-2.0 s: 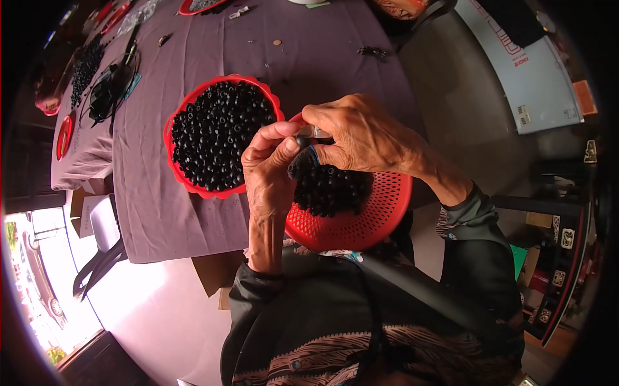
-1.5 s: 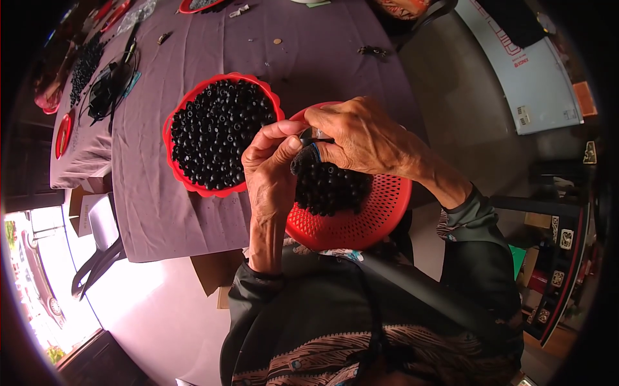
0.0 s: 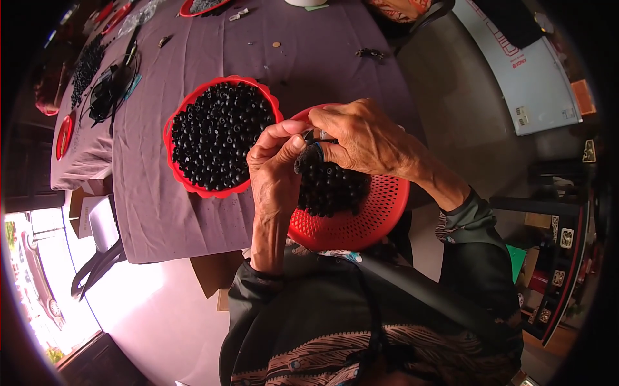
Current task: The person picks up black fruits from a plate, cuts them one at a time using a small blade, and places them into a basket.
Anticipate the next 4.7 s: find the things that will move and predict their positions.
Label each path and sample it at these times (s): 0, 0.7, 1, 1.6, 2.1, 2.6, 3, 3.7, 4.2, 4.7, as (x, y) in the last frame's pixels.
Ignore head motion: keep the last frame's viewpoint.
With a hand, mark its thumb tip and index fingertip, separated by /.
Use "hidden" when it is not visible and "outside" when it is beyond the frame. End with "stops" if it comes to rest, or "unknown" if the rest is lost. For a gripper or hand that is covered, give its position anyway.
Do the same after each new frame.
small metal blade: (322, 137) (325, 147) (326, 154) (320, 147) (315, 141) (312, 123) (316, 130) (314, 132) (314, 136) (316, 137)
small black fruit: hidden hidden hidden hidden (247, 123) (290, 140) (299, 136) stops
left hand: (300, 139)/(297, 126) (308, 132)/(310, 125) (310, 137)/(313, 129) (243, 132)/(237, 126) (238, 126)/(244, 117) (282, 138)/(292, 126) (284, 135)/(291, 121) (287, 136)/(294, 121) (290, 139)/(296, 126) (288, 142)/(297, 128)
right hand: (313, 147)/(326, 129) (331, 145)/(328, 136) (332, 150)/(330, 140) (336, 162)/(332, 149) (310, 148)/(313, 137) (312, 128)/(312, 120) (309, 147)/(315, 125) (315, 146)/(317, 126) (311, 146)/(309, 126) (305, 157)/(322, 129)

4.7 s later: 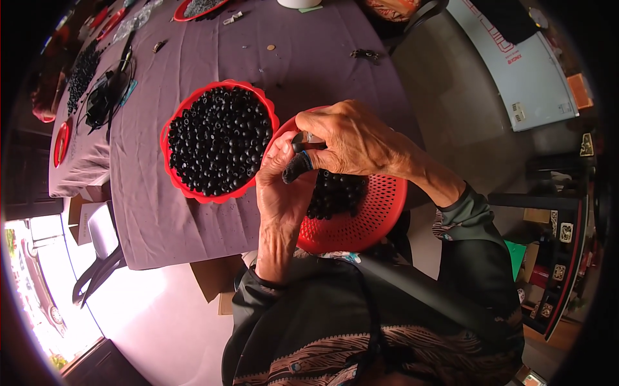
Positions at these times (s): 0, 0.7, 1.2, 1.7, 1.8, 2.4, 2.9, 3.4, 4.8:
small metal blade: (311, 141) (315, 140) (317, 139) (316, 144) (318, 142) (344, 154) (321, 136) (293, 115) (312, 128)
small black fruit: hidden hidden hidden hidden hidden hidden hidden (264, 133) (296, 131)
left hand: (284, 146)/(292, 132) (284, 149)/(288, 131) (286, 147)/(292, 132) (290, 148)/(294, 134) (293, 143)/(299, 133) (309, 149)/(311, 146) (236, 144)/(232, 137) (249, 134)/(255, 117) (285, 136)/(286, 122)
right hand: (301, 161)/(318, 133) (302, 156)/(320, 134) (305, 150)/(318, 130) (310, 154)/(320, 137) (318, 145)/(322, 131) (346, 156)/(341, 146) (330, 165)/(338, 149) (283, 130)/(289, 114) (309, 145)/(323, 122)

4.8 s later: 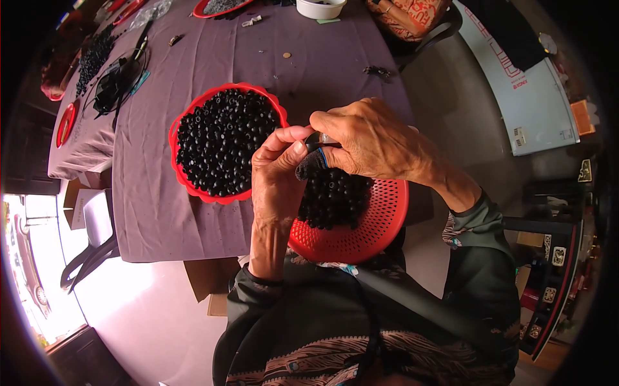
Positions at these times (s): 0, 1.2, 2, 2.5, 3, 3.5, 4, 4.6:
small metal blade: (326, 140) (329, 145) (331, 145) (332, 141) (333, 143) (333, 174) (322, 159) (306, 139)
right hand: (322, 156)/(337, 135) (318, 159)/(335, 138) (321, 160)/(336, 138) (317, 159)/(340, 135) (326, 156)/(337, 139) (339, 172)/(334, 164) (341, 191)/(340, 176) (295, 156)/(297, 144)

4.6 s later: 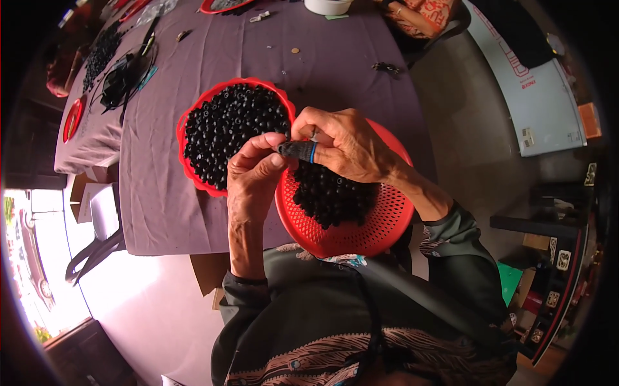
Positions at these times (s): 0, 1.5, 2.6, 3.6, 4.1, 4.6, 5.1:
small metal blade: (314, 133) (342, 144) (346, 144) stops
small black fruit: (282, 149) (326, 149) (331, 145) stops
left hand: (278, 156)/(278, 135) (314, 151)/(320, 134) (319, 145)/(327, 134) (322, 149)/(330, 135) (321, 148)/(327, 136) (324, 151)/(330, 139) (318, 149)/(325, 137)
right hand: (303, 150)/(306, 138) (335, 158)/(341, 140) (332, 162)/(351, 137) (338, 157)/(352, 139) (337, 157)/(348, 141) (337, 163)/(353, 145) (328, 170)/(352, 140)

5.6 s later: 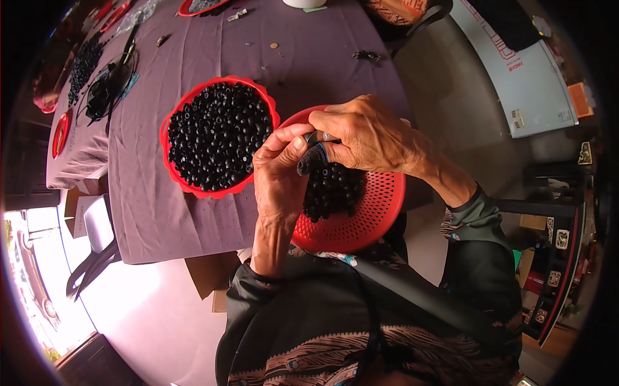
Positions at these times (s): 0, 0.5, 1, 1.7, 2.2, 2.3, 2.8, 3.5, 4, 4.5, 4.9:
small metal blade: (327, 137) (327, 141) (330, 152) (332, 134) (322, 140) (323, 140) (324, 142) (332, 149) (337, 153) (328, 143) (320, 135)
left hand: (298, 140)/(304, 126) (296, 138)/(301, 125) (316, 137)/(315, 135) (294, 145)/(301, 133) (294, 144)/(304, 131) (295, 145)/(303, 132) (296, 143)/(304, 132) (311, 162)/(314, 155) (220, 144)/(218, 138) (221, 134)/(217, 129) (221, 138)/(218, 132)
right hand: (319, 150)/(334, 132) (320, 153)/(332, 133) (334, 150)/(328, 137) (319, 154)/(327, 132) (319, 158)/(325, 133) (318, 158)/(327, 133) (317, 157)/(330, 135) (335, 159)/(341, 141) (343, 159)/(340, 152) (337, 168)/(334, 158) (321, 172)/(326, 158)

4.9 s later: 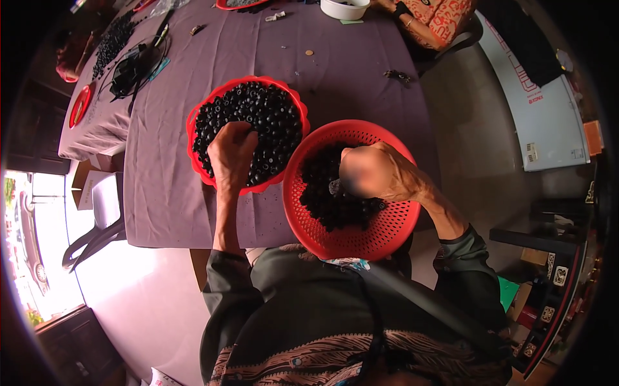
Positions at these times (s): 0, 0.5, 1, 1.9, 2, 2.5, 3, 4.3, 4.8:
small metal blade: (352, 148) (344, 135) (356, 139) (356, 145) (355, 144) (360, 145) (356, 147) (354, 158) (342, 130)
small black fruit: hidden (315, 140) (328, 137) (343, 143) (342, 144) (344, 147) (341, 146) hidden hidden
left hand: (251, 135)/(248, 128) (310, 145)/(307, 129) (315, 140)/(319, 124) (330, 148)/(333, 133) (330, 148)/(335, 133) (332, 149)/(335, 134) (331, 149)/(333, 134) (257, 129)/(254, 122) (291, 141)/(297, 123)
right hand: (346, 183)/(353, 171) (348, 141)/(339, 133) (343, 154)/(359, 135) (348, 158)/(363, 138) (348, 157)/(361, 138) (344, 163)/(362, 139) (342, 163)/(361, 140) (349, 170)/(354, 157) (338, 140)/(333, 128)

